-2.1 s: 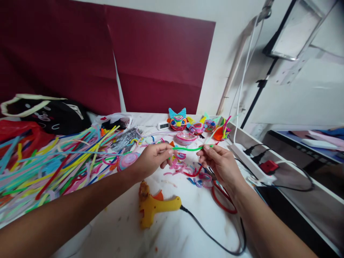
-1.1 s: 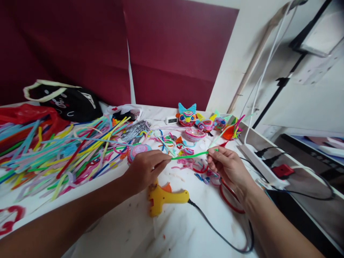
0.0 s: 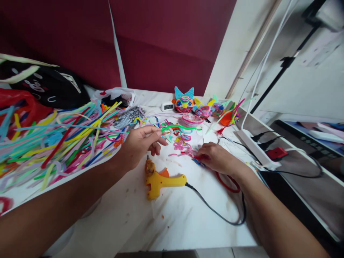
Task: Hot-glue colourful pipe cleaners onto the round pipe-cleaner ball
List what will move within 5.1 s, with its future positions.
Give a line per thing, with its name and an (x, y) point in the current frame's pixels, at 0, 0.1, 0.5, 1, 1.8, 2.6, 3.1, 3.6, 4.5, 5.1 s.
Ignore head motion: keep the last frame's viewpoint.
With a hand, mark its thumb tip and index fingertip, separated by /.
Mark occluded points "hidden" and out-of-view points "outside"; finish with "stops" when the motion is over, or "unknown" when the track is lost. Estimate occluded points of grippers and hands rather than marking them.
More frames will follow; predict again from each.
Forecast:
green pipe cleaner: (180, 127) (180, 127) (179, 128) (178, 132) (198, 152) (201, 170) stops
pink pipe cleaner: (180, 154) (180, 154) (187, 152) (199, 155) (207, 141) (181, 164) (171, 177) (172, 163) (160, 163) (165, 166)
left hand: (164, 134)/(163, 136) (164, 134)/(163, 137) (166, 138)/(165, 136) (167, 140)/(167, 136) (205, 138)/(199, 142) (184, 165)/(178, 170) (165, 176)/(162, 181) (158, 163)/(156, 169) (156, 158)/(153, 165) (161, 172)/(159, 177)
right hand: (202, 159)/(197, 161) (202, 156)/(198, 160) (204, 147)/(199, 148) (215, 163)/(212, 163) (205, 145)/(208, 144) (189, 166)/(190, 170) (189, 177)/(192, 183) (190, 163)/(189, 166) (180, 168)/(173, 162) (184, 165)/(180, 165)

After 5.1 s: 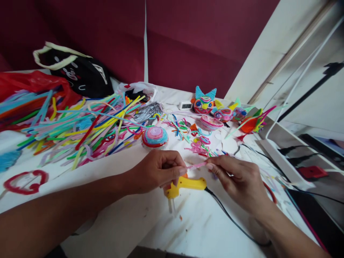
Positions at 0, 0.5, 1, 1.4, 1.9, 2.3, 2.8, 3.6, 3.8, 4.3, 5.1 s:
pink pipe cleaner: (196, 166) (198, 162) (199, 154) (214, 144) (214, 145) (219, 141) (246, 157) (256, 145) (268, 142) (263, 147) hidden
round pink and blue pipe-cleaner ball: (155, 137) (155, 137) (155, 137) (158, 137) (157, 139) (157, 130) (178, 134) (225, 133) (233, 128) (237, 128) (222, 136)
left hand: (188, 171)/(184, 175) (184, 169)/(183, 170) (179, 156)/(181, 156) (160, 135)/(162, 122) (159, 151)/(160, 129) (160, 144)/(158, 120) (174, 157)/(180, 120) (232, 163)/(226, 110) (237, 154)/(227, 105) (227, 141)/(217, 123) (234, 145)/(216, 118)
right hand: (210, 167)/(206, 167) (216, 164)/(215, 163) (219, 160)/(217, 157) (226, 155)/(227, 150) (225, 154)/(224, 152) (231, 149)/(230, 150) (262, 148)/(271, 152) (258, 150)/(249, 160) (265, 146)/(257, 154) (248, 146)/(243, 146) (216, 166)/(219, 166)

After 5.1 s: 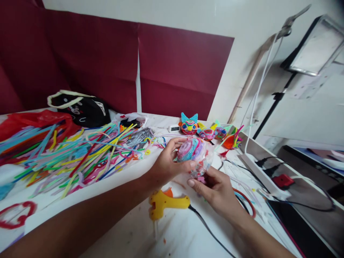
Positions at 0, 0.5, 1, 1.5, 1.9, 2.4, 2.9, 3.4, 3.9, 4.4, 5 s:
pink pipe cleaner: hidden hidden (205, 179) (204, 181) (203, 182) (202, 183) (201, 192) (198, 190) (203, 186) (195, 194) (180, 184)
round pink and blue pipe-cleaner ball: (193, 155) (189, 161) (184, 161) (184, 165) (181, 163) (174, 168) (177, 166) (172, 171) (178, 170) (169, 170) (159, 156)
left hand: (197, 162)/(187, 142) (189, 179)/(179, 145) (186, 175)/(180, 147) (183, 188)/(180, 147) (185, 180)/(179, 147) (178, 190)/(172, 150) (174, 191)/(169, 149) (176, 197)/(171, 153) (175, 195)/(172, 153) (174, 183)/(172, 155) (164, 164)/(157, 145)
right hand: (189, 181)/(193, 181) (198, 178)/(201, 183) (188, 182)/(194, 189) (199, 178)/(198, 183) (187, 189)/(188, 194) (185, 190)/(185, 190) (183, 193)/(189, 198) (179, 199)/(181, 198) (184, 188)/(190, 195) (178, 199)/(181, 202) (187, 184)/(181, 185)

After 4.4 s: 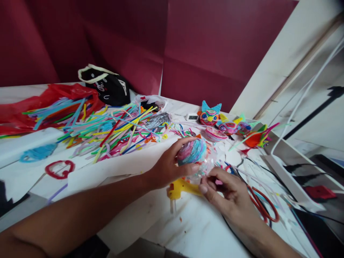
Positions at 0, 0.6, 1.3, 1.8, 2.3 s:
pink pipe cleaner: (218, 183) (199, 171) (198, 174) hidden hidden
round pink and blue pipe-cleaner ball: (195, 155) (183, 139) (183, 141) (180, 136) (166, 123)
yellow hot glue gun: (180, 187) (180, 187) (180, 187) (177, 184) (195, 184)
left hand: (201, 168)/(198, 141) (190, 148)/(180, 128) (189, 147)/(182, 131) (187, 145)/(179, 127) (172, 128)/(165, 114)
right hand: (202, 184)/(204, 188) (208, 172)/(201, 172) (204, 194)/(197, 180) (194, 194)/(183, 177) (210, 193)/(201, 172)

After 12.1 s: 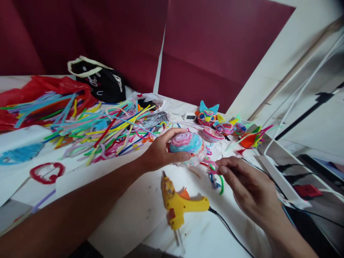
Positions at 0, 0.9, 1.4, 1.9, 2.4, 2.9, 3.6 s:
pink pipe cleaner: (209, 165) (201, 162) (198, 162) (196, 164) (195, 162) (195, 162) (199, 156)
left hand: (191, 158)/(188, 133) (194, 166)/(191, 138) (192, 164)/(190, 137) (192, 165)/(190, 137) (191, 163)/(190, 137) (190, 162)/(189, 137) (191, 160)/(188, 135)
right hand: (220, 172)/(216, 168) (211, 165)/(207, 164) (206, 164)/(204, 164) (204, 163)/(204, 167) (204, 160)/(205, 167) (204, 158)/(205, 164) (203, 157)/(204, 163)

